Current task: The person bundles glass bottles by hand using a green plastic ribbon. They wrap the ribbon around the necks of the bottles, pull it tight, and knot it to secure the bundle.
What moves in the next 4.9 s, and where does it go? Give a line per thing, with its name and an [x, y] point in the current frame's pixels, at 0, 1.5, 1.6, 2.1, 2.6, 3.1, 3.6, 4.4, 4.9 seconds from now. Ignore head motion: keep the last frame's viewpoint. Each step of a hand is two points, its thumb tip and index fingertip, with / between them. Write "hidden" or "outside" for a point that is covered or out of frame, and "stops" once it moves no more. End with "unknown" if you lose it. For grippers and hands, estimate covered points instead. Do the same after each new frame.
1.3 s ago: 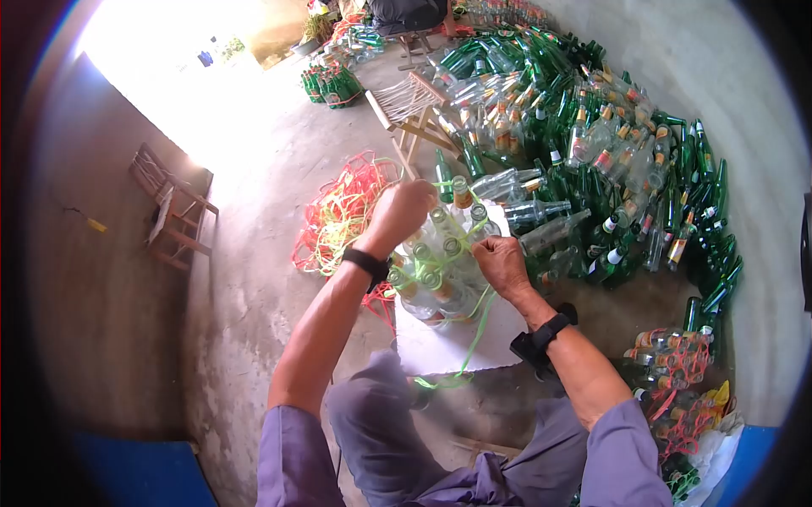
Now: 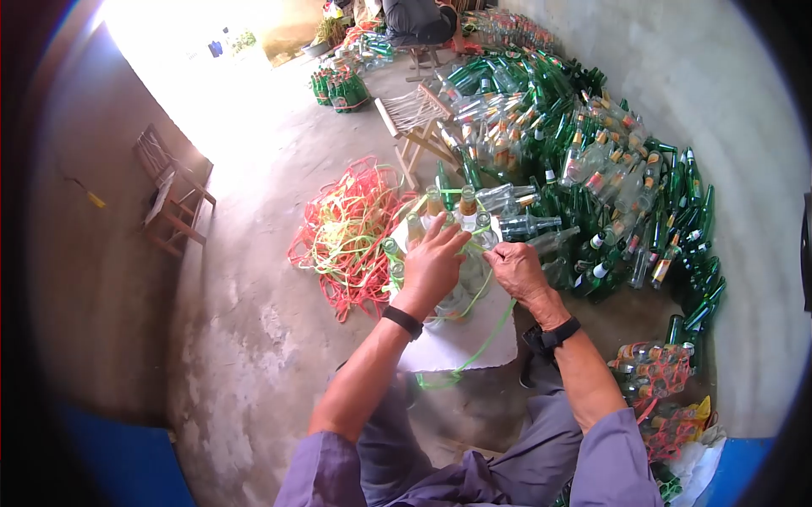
green plastic ribbon: [480, 241] [476, 231] [476, 231] [467, 231] [469, 233] [466, 234] [463, 237] stops
left hand: [461, 260]/[467, 236] [453, 272]/[453, 239] [452, 279]/[452, 245] [419, 288]/[400, 251] [427, 293]/[413, 256] [431, 295]/[427, 266] [496, 282]/[500, 258] [491, 255]/[494, 250] [490, 257]/[490, 252]
right hand: [486, 253]/[495, 260] [486, 211]/[483, 224] [486, 211]/[482, 223] [491, 217]/[487, 228] [495, 223]/[491, 218] [479, 237]/[486, 221] [485, 266]/[490, 261] [501, 281]/[492, 290] [476, 246]/[478, 226]

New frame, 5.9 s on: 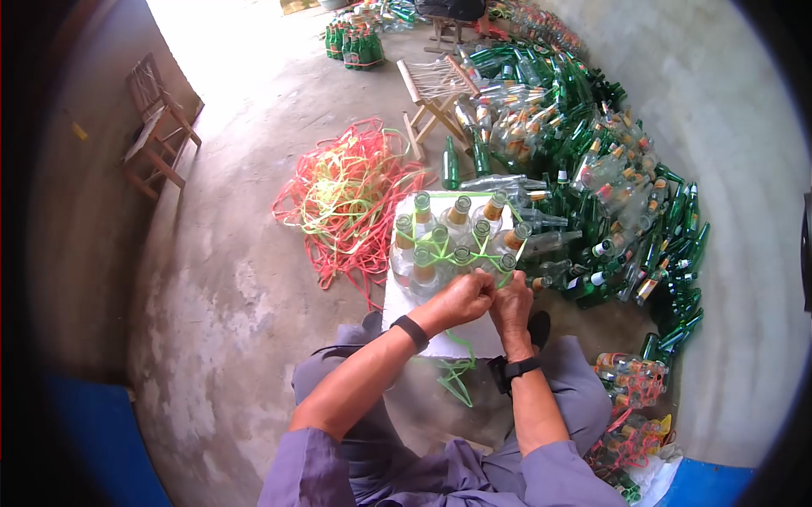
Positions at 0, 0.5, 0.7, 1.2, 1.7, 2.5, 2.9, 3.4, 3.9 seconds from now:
bundle of clear glass bottles: [453, 247] [453, 249] [449, 249] [448, 253] [448, 253] [445, 254] [430, 259] [432, 256] [435, 254]
green plastic ribbon: [482, 260] [484, 260] [480, 263] [479, 268] [479, 270] [481, 264] [452, 255] [441, 254] [442, 251]
left hand: [485, 299]/[487, 298] [492, 305]/[494, 303] [488, 306]/[489, 304] [475, 316]/[475, 314] [481, 322]/[479, 319] [477, 321]/[476, 315] [485, 325]/[485, 314] [480, 327]/[477, 329] [482, 326]/[476, 328]
right hand: [484, 278]/[506, 273] [487, 286]/[498, 273] [479, 291]/[497, 275] [468, 295]/[492, 287] [471, 291]/[488, 283] [491, 299]/[495, 288] [443, 281]/[436, 238] [449, 277]/[448, 253] [443, 283]/[451, 256]

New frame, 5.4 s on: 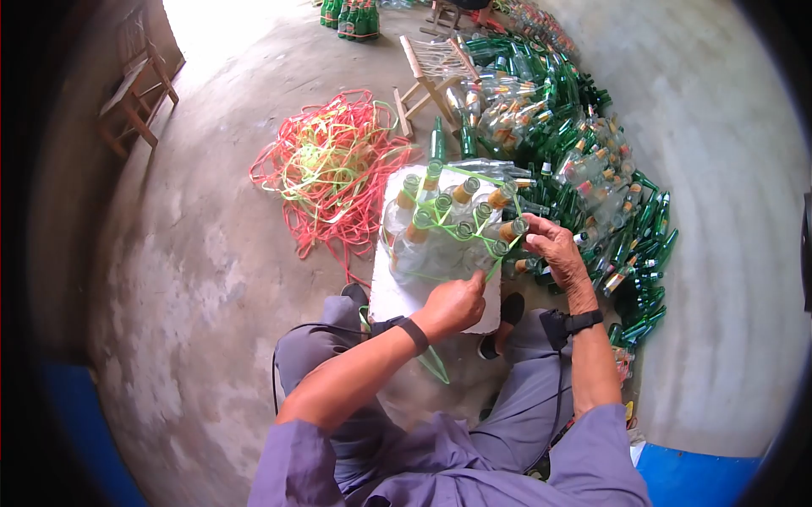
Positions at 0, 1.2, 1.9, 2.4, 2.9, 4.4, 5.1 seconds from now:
green plastic ribbon: [485, 246] [482, 245] [480, 247] [474, 250] [473, 252] [465, 259] [453, 264]
left hand: [478, 298]/[473, 290] [465, 285]/[466, 275] [463, 286]/[465, 278] [453, 284]/[458, 276] [454, 287]/[459, 277] [445, 286]/[450, 278] [426, 285]/[429, 279]
right hand: [529, 237]/[525, 218] [496, 240]/[498, 233] [493, 239]/[495, 231] [494, 259]/[492, 242] [489, 206]/[493, 184] [495, 221]/[494, 219] [497, 239]/[497, 240]

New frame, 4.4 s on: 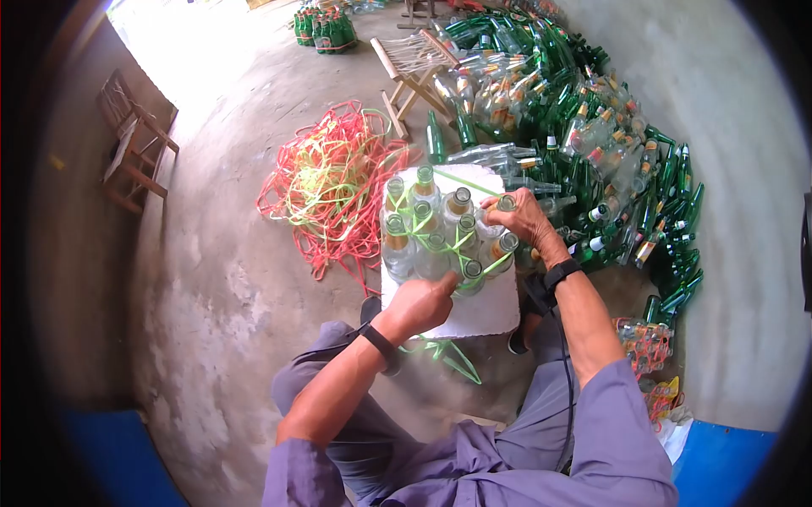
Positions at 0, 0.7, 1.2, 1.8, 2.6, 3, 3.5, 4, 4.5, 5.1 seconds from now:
bundle of clear glass bottles: [443, 233] [442, 241] [443, 246] [449, 245] [449, 245] [455, 241] [454, 233] [462, 235] [467, 240] [468, 241]
green plastic ribbon: [461, 264] [449, 271] [452, 288] [460, 287] [467, 293] [487, 283] stops
left hand: [443, 295]/[448, 286] [425, 297]/[426, 290] [430, 324]/[432, 317] [459, 337]/[462, 334] [440, 319]/[449, 310] [466, 303]/[486, 280] [466, 287]/[492, 262] [467, 286]/[493, 267] [476, 280]/[488, 275] [459, 276]/[471, 270]
right hand: [488, 217]/[488, 215] [495, 235]/[496, 236] [487, 238]/[489, 235] [472, 312]/[471, 311] [473, 302]/[463, 312] [476, 294]/[473, 311] [464, 284]/[457, 289] [470, 282]/[461, 305] [471, 287]/[463, 309] [470, 292]/[463, 313]

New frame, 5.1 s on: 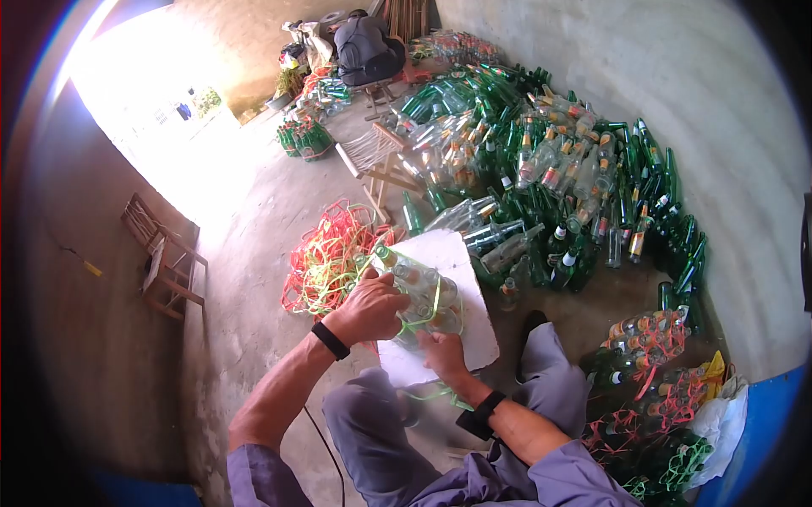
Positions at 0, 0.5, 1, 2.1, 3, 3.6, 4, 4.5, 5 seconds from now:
left hand: [389, 319]/[395, 312] [386, 312]/[392, 308] [385, 303]/[389, 302] [386, 287]/[399, 284] [392, 281]/[400, 280] [393, 277]/[392, 281] [395, 277]/[392, 282] [392, 280]/[391, 284] [395, 285]/[395, 286]
right hand: [418, 332]/[421, 351] [418, 332]/[418, 350] [417, 332]/[418, 350] [415, 333]/[419, 349] [415, 336]/[417, 351] [416, 334]/[419, 350] [418, 332]/[419, 349] [421, 332]/[420, 348] [436, 338]/[434, 351]

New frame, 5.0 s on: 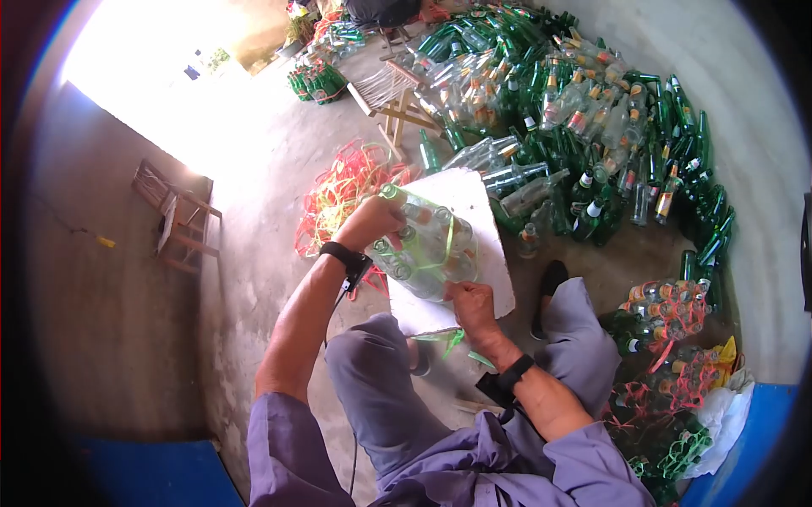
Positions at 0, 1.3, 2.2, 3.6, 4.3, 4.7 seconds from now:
bundle of clear glass bottles: [425, 243] [447, 241] [457, 246] [448, 245] [444, 243] [438, 243]
left hand: [403, 226]/[404, 228] [421, 261]/[429, 246] [424, 269]/[430, 255] [421, 277]/[425, 277] [429, 277]/[435, 279] [420, 271]/[426, 245]
right hand: [447, 286]/[445, 300] [425, 297]/[431, 294] [427, 299]/[430, 295] [437, 286]/[434, 291] [435, 280]/[438, 287] [444, 275]/[443, 286]

